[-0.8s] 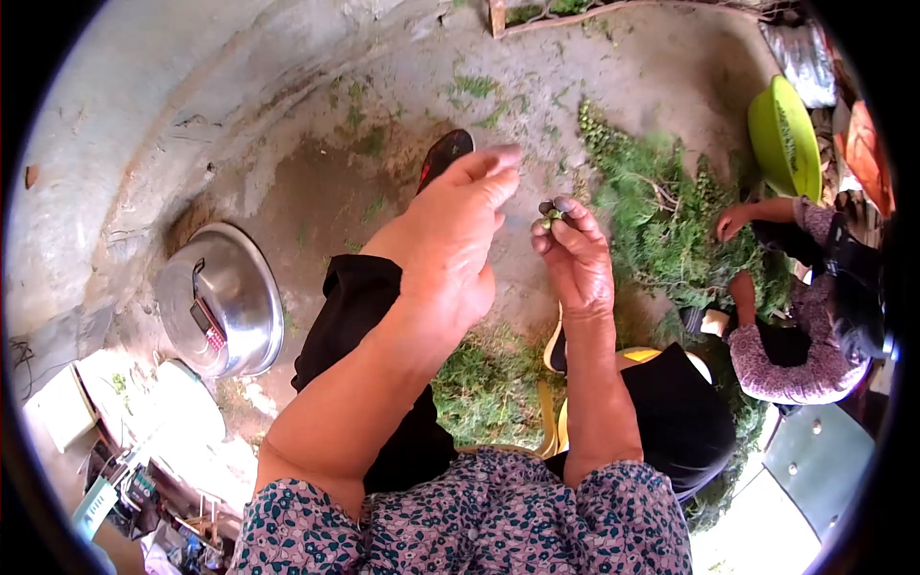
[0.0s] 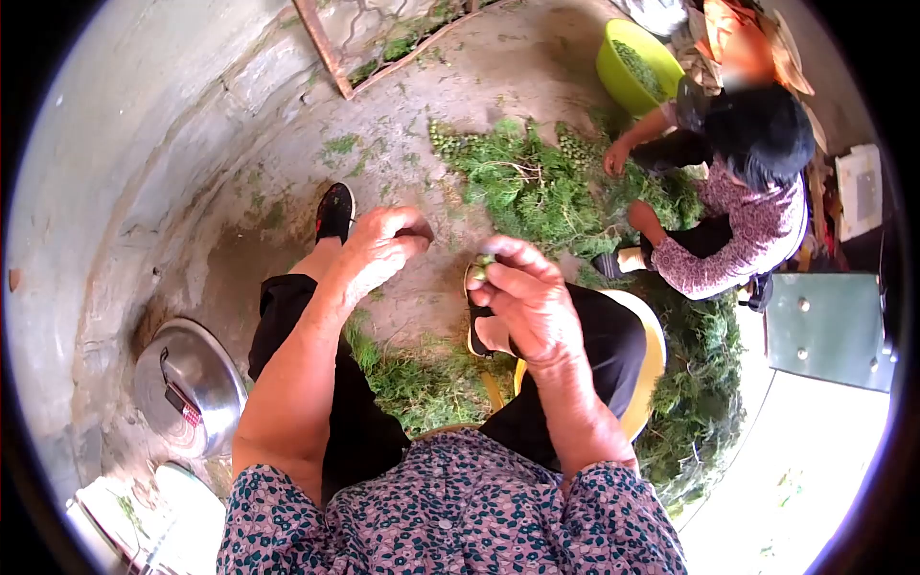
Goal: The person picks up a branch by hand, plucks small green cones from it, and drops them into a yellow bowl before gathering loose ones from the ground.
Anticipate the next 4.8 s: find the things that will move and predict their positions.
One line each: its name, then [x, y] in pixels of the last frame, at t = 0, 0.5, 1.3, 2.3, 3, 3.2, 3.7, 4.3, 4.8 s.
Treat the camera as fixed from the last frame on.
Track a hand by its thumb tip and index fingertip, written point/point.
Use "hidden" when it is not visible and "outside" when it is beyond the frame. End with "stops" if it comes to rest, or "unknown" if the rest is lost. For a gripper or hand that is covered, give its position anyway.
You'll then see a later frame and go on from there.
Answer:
left hand: [426, 241]/[427, 241] [463, 248]/[459, 234] [477, 308]/[471, 290] [427, 246]/[437, 236] [454, 78]/[461, 80] [459, 89]/[467, 92] [468, 89]/[472, 94] [439, 90]/[450, 93] [425, 89]/[439, 92]
right hand: [497, 269]/[493, 244] [645, 346]/[646, 332] [605, 354]/[615, 340] [538, 362]/[541, 354] [504, 288]/[505, 283] [526, 274]/[528, 265] [540, 257]/[539, 253] [492, 240]/[496, 231] [499, 228]/[503, 219]

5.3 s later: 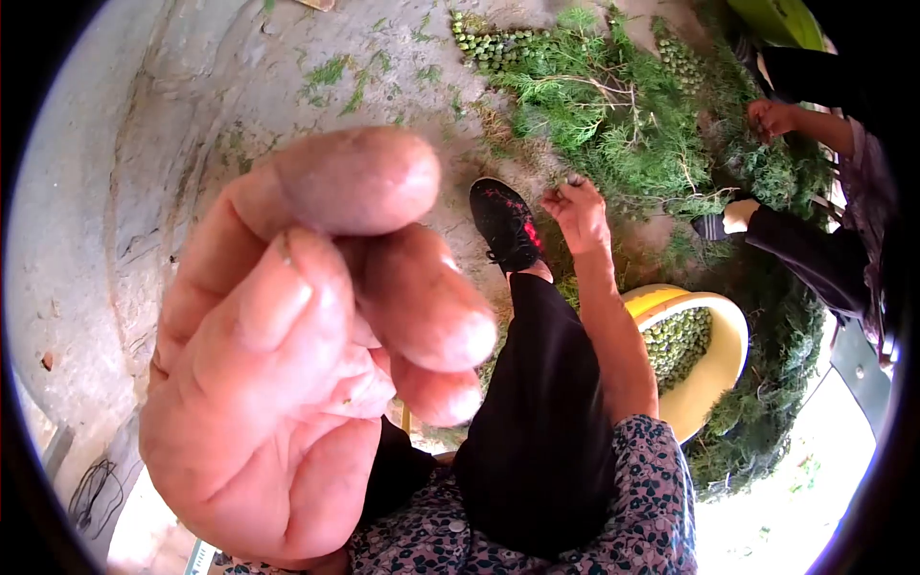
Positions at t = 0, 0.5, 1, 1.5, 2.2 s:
green cypress sprig: [654, 190] [654, 190] [654, 190] [671, 170] [701, 173]
left hand: [229, 250]/[316, 165] [265, 240]/[346, 141] [327, 226]/[400, 143] [309, 241]/[379, 159] [308, 240]/[368, 186]
right hand: [562, 189]/[563, 180] [617, 226]/[623, 218] [580, 210]/[577, 200] [624, 175]/[626, 160] [555, 187]/[552, 171]

